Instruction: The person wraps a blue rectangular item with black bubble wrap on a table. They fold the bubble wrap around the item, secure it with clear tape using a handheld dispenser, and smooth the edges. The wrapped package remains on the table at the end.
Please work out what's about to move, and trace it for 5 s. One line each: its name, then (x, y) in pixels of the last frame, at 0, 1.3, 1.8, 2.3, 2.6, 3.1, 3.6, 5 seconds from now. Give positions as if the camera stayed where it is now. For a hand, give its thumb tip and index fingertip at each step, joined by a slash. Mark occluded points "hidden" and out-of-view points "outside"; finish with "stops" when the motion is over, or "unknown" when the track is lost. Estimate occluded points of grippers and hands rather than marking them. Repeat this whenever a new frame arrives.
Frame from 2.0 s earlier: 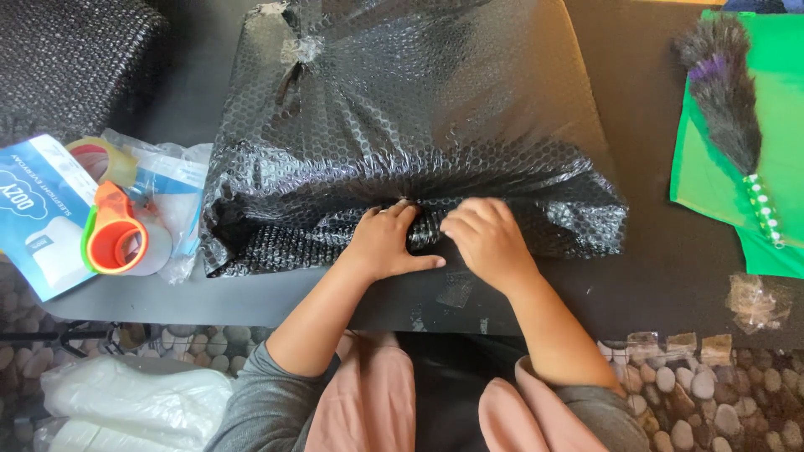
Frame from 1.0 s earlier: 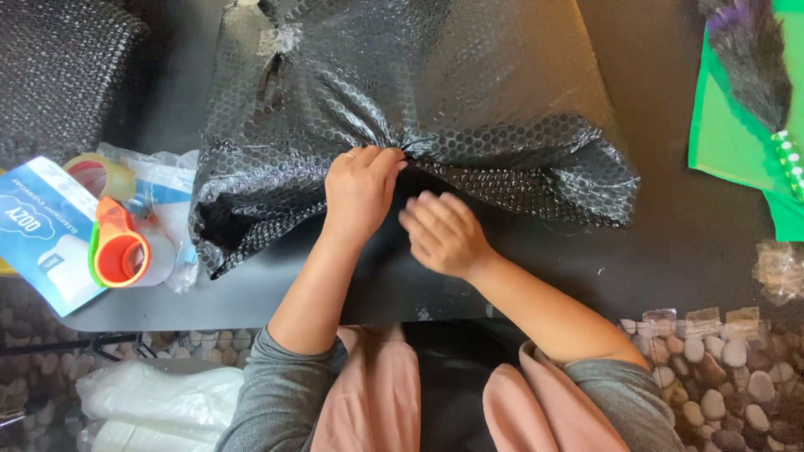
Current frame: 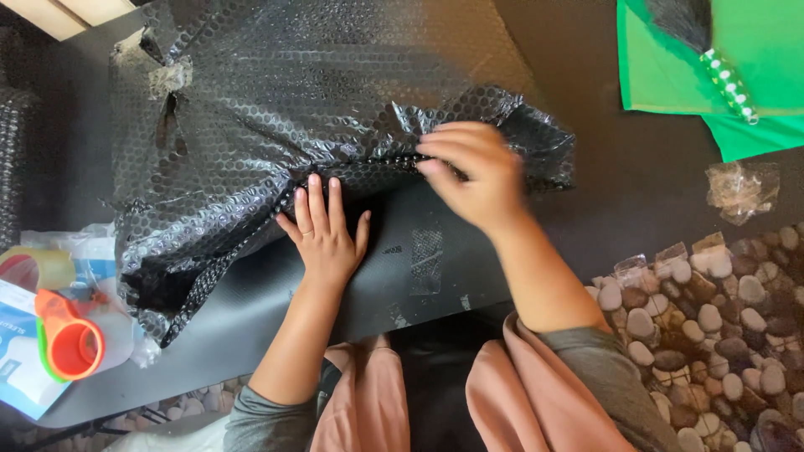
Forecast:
black bubble-wrapped package: (327, 107) (331, 124) (328, 122) (327, 118) (325, 118) (320, 121) (323, 123) (340, 132)
strip of clear tape: (710, 249) (724, 215) (348, 177) (329, 142) (327, 149) (334, 142) (359, 142) (421, 149)
left hand: (366, 210)/(335, 180) (376, 204)/(345, 173) (344, 212)/(338, 208) (347, 212)/(339, 210) (352, 211)/(343, 203) (300, 243)/(280, 240) (147, 278)/(141, 256) (305, 306)/(297, 276)
right hand: (434, 149)/(428, 145) (727, 226)/(725, 226) (357, 193)/(358, 189) (340, 158)/(307, 116) (335, 177)/(316, 159) (339, 167)/(325, 142) (342, 179)/(335, 133) (310, 321)/(314, 322)

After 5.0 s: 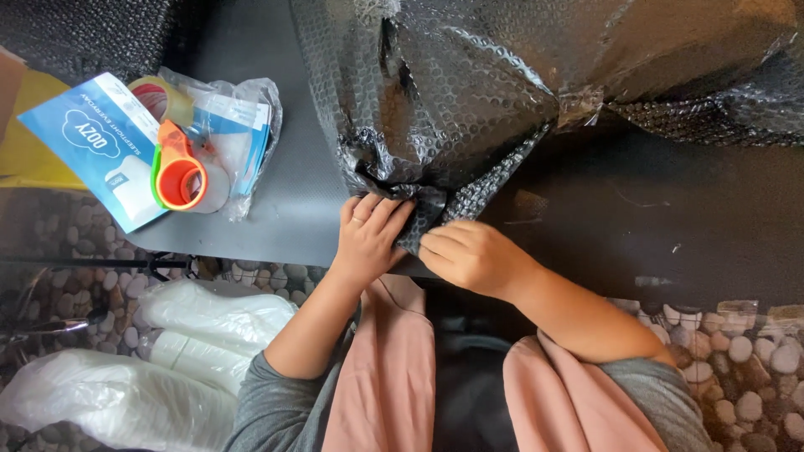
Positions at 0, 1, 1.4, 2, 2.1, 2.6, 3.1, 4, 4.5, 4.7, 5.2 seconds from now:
black bubble-wrapped package: (528, 69) (563, 58) (555, 71) (543, 72) (537, 76) (567, 65) (560, 56) (581, 61) (515, 62) (491, 62) (459, 85)
strip of clear tape: (785, 319) (785, 319) (785, 319) outside outside (448, 171) (371, 125) (319, 64) stops
left hand: (408, 236)/(412, 204) (373, 185)/(371, 185) (365, 178)/(364, 180) (384, 176)/(380, 176) (385, 175)/(381, 178) (383, 165)/(376, 169) (389, 165)/(377, 165) (466, 211)/(412, 175) (370, 163)/(327, 109) (331, 146)/(293, 80) (554, 258)/(574, 247)
right hand: (421, 249)/(421, 252) (630, 184)/(621, 194) outside outside outside (483, 191)/(474, 197) (404, 129)/(371, 117) (669, 204)/(711, 176) (683, 260)/(692, 229) (613, 291)/(610, 277) (632, 310)/(645, 293)

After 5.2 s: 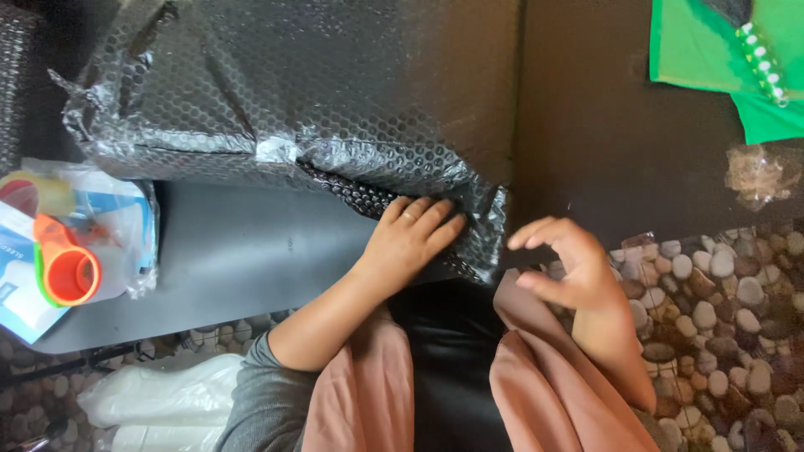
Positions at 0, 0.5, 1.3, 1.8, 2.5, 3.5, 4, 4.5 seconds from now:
black bubble-wrapped package: (308, 100) (310, 94) (305, 87) (320, 81) (311, 82) (302, 88) (300, 71) (316, 77)
strip of clear tape: (638, 246) (638, 246) (638, 246) (638, 246) (658, 252) (552, 249) (443, 184) (430, 208)
left hand: (450, 236)/(461, 222) (439, 224)/(450, 216) (492, 217)/(486, 217) (498, 189)/(485, 191) (500, 236)/(494, 194) (517, 229)/(524, 183) (495, 230)/(492, 230) (441, 279)/(443, 275)
right hand: (519, 265)/(525, 246) (492, 214)/(472, 205) (456, 241)/(475, 219) (479, 202)/(517, 175) (669, 217)/(685, 208) (553, 260)/(557, 258) (458, 170)/(465, 168) (467, 180)/(458, 164)

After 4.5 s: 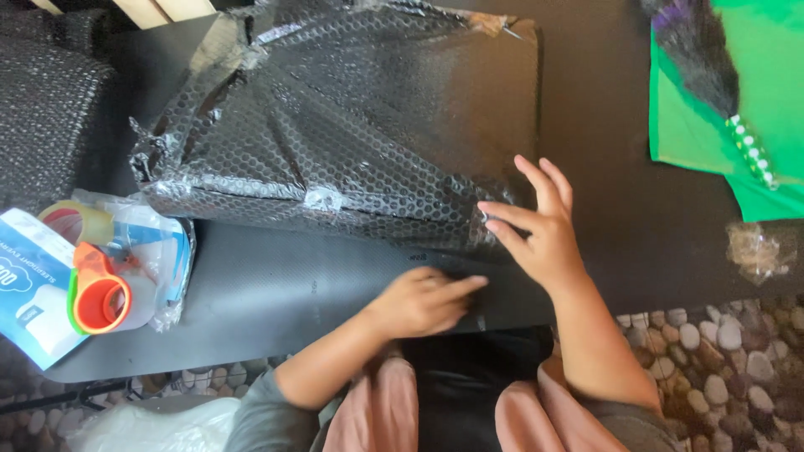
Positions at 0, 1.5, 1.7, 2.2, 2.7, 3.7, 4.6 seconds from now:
black bubble-wrapped package: (358, 126) (318, 124) (334, 123) (363, 136) (348, 138) stops
feather duster with green handle: (716, 88) (716, 88) (605, 85) (513, 28) (335, 53) (326, 71) (322, 141)
strip of clear tape: (482, 223) (455, 200) stops
left hand: (463, 307)/(464, 305) (170, 220)/(195, 205) (195, 211)/(218, 193) (236, 183)/(204, 136) (143, 176)/(156, 179) (148, 183)/(165, 206) (140, 175)/(164, 166)
right hand: (491, 218)/(483, 203) (699, 183)/(730, 182) (688, 165)/(715, 170) (680, 85)/(673, 86) (508, 90)/(505, 91) (504, 95)/(504, 97) (612, 100)/(610, 107)

